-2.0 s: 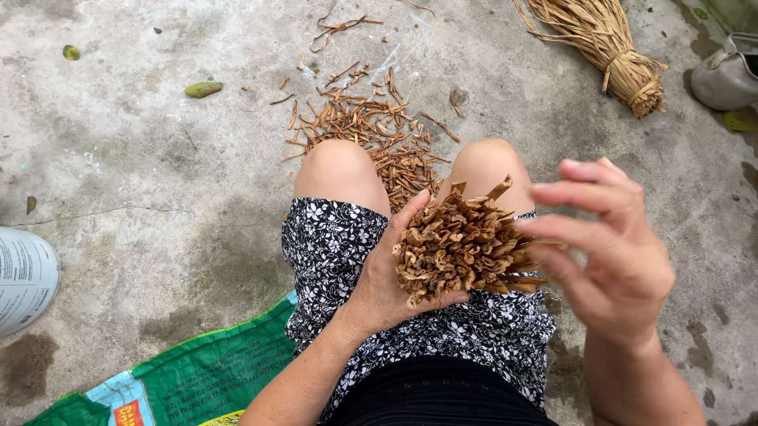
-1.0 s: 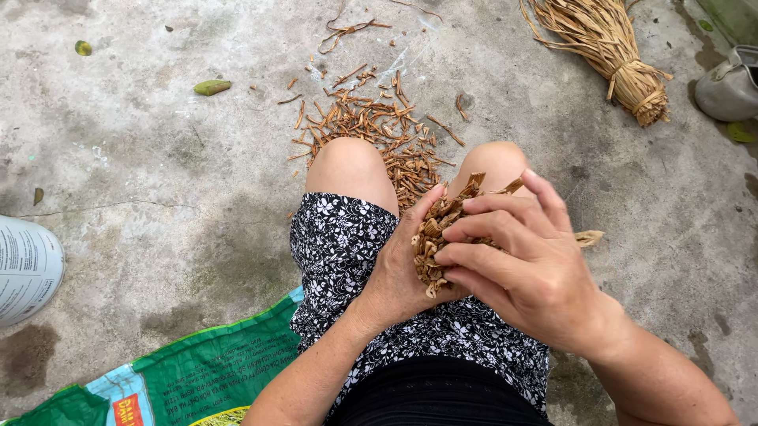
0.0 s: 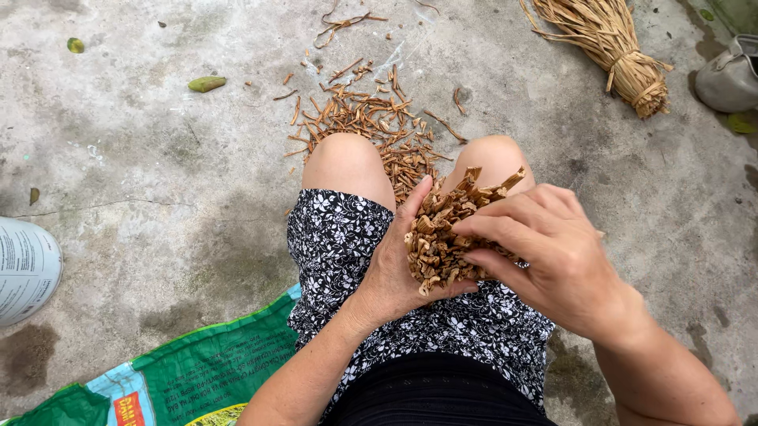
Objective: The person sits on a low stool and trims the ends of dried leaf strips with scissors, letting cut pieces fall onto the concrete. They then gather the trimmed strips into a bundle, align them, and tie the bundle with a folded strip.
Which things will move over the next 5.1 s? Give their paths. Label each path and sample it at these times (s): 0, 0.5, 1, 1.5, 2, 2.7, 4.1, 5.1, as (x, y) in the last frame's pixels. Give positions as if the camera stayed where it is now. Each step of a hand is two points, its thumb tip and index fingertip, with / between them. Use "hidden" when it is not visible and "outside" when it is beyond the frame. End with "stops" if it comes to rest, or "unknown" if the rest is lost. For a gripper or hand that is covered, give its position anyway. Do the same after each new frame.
bundle of dried leaf strips: (456, 237) (465, 234) (462, 244) (442, 248) (442, 248) (435, 211) (419, 221) (409, 188)
single dried leaf tying strip: hidden (649, 137) (500, 163) (435, 174) (501, 215) (427, 280) (448, 260) (444, 222)
left hand: (474, 290)/(422, 178) (472, 288)/(421, 177) (436, 330)/(412, 182) (360, 149)/(385, 144) (324, 300)/(343, 279) (429, 276)/(420, 272) (453, 299)/(442, 298) (455, 250)/(457, 241)
right hand: (477, 262)/(470, 231) (724, 38)/(750, 12) outside (511, 161)/(504, 150) (620, 244)/(619, 232) (445, 272)/(443, 262) (478, 239)/(462, 245) (475, 198)/(465, 203)

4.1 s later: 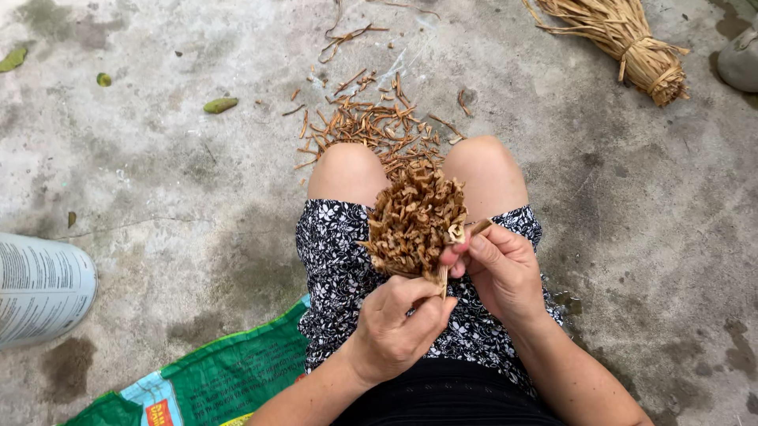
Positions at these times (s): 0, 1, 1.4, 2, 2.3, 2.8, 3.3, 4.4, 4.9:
bundle of dried leaf strips: (417, 225) (404, 194) (403, 207) (409, 201) (411, 196) (401, 189) (412, 185) (421, 203) (414, 203)
single dried leaf tying strip: (448, 263) (441, 225) (429, 234) (429, 220) (438, 216) (446, 203) (447, 208) (448, 223) (445, 230)
left hand: (453, 302)/(441, 301) (450, 253)/(451, 244) (441, 288)/(439, 284) (491, 267)/(486, 263) (520, 259)/(528, 240) (445, 236)/(448, 209) (466, 223)/(461, 216) (477, 259)/(472, 241) (473, 266)/(479, 231)
right hand: (479, 241)/(464, 247) (473, 199)/(463, 205) (453, 169)/(445, 177) (456, 151)/(447, 160) (455, 150)/(450, 159) (454, 153)/(442, 159) (470, 149)/(457, 158) (474, 202)/(467, 203) (464, 241)/(463, 237)

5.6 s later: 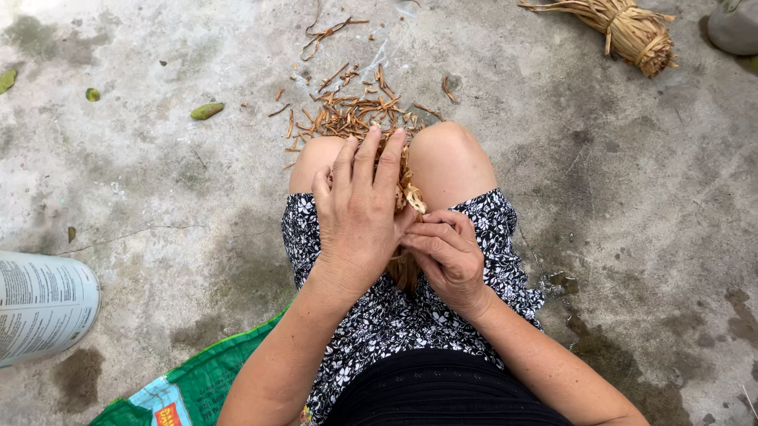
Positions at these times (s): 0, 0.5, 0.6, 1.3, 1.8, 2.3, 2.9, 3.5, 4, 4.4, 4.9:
bundle of dried leaf strips: (393, 195) (386, 244) (392, 256) (394, 307) (395, 309) (391, 305) (397, 305) (405, 309) (397, 304) (401, 299) (427, 207)
single dried leaf tying strip: (412, 225) (417, 233) (416, 233) (417, 312) (419, 318) (386, 314) (404, 313) (428, 322) (428, 324) (429, 310) hidden
left hand: (417, 203)/(400, 124) (376, 271)/(378, 208) (379, 281)/(383, 251) (378, 311)/(383, 301) (381, 322)/(375, 314) (372, 309)/(365, 302) (390, 305)/(386, 300) (406, 313)/(411, 312) (379, 322)/(394, 309) (399, 307)/(399, 295) (326, 146)/(338, 142)
right hand: (408, 250)/(407, 241) (447, 221)/(449, 213) (426, 230)/(427, 219) (410, 292)/(409, 281) (402, 303)/(404, 296) (387, 319)/(390, 307) (406, 311)/(410, 303) (423, 313)/(424, 304) (416, 309)/(415, 306) (428, 307)/(419, 287) (442, 230)/(449, 162)

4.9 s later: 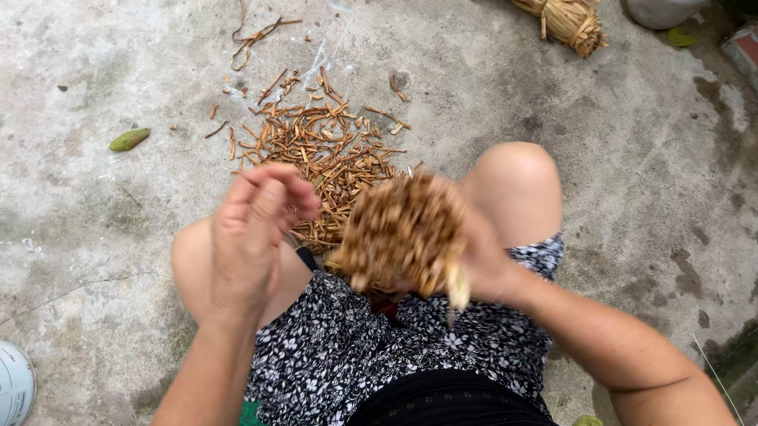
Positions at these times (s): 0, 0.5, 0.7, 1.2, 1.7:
bundle of dried leaf strips: (400, 234) (457, 117) (474, 84) (506, 19) (506, 19)
left hand: (281, 190)/(293, 183) (206, 161)/(214, 155) (214, 179)/(222, 172) (224, 218)/(233, 210) (219, 206)/(225, 196)

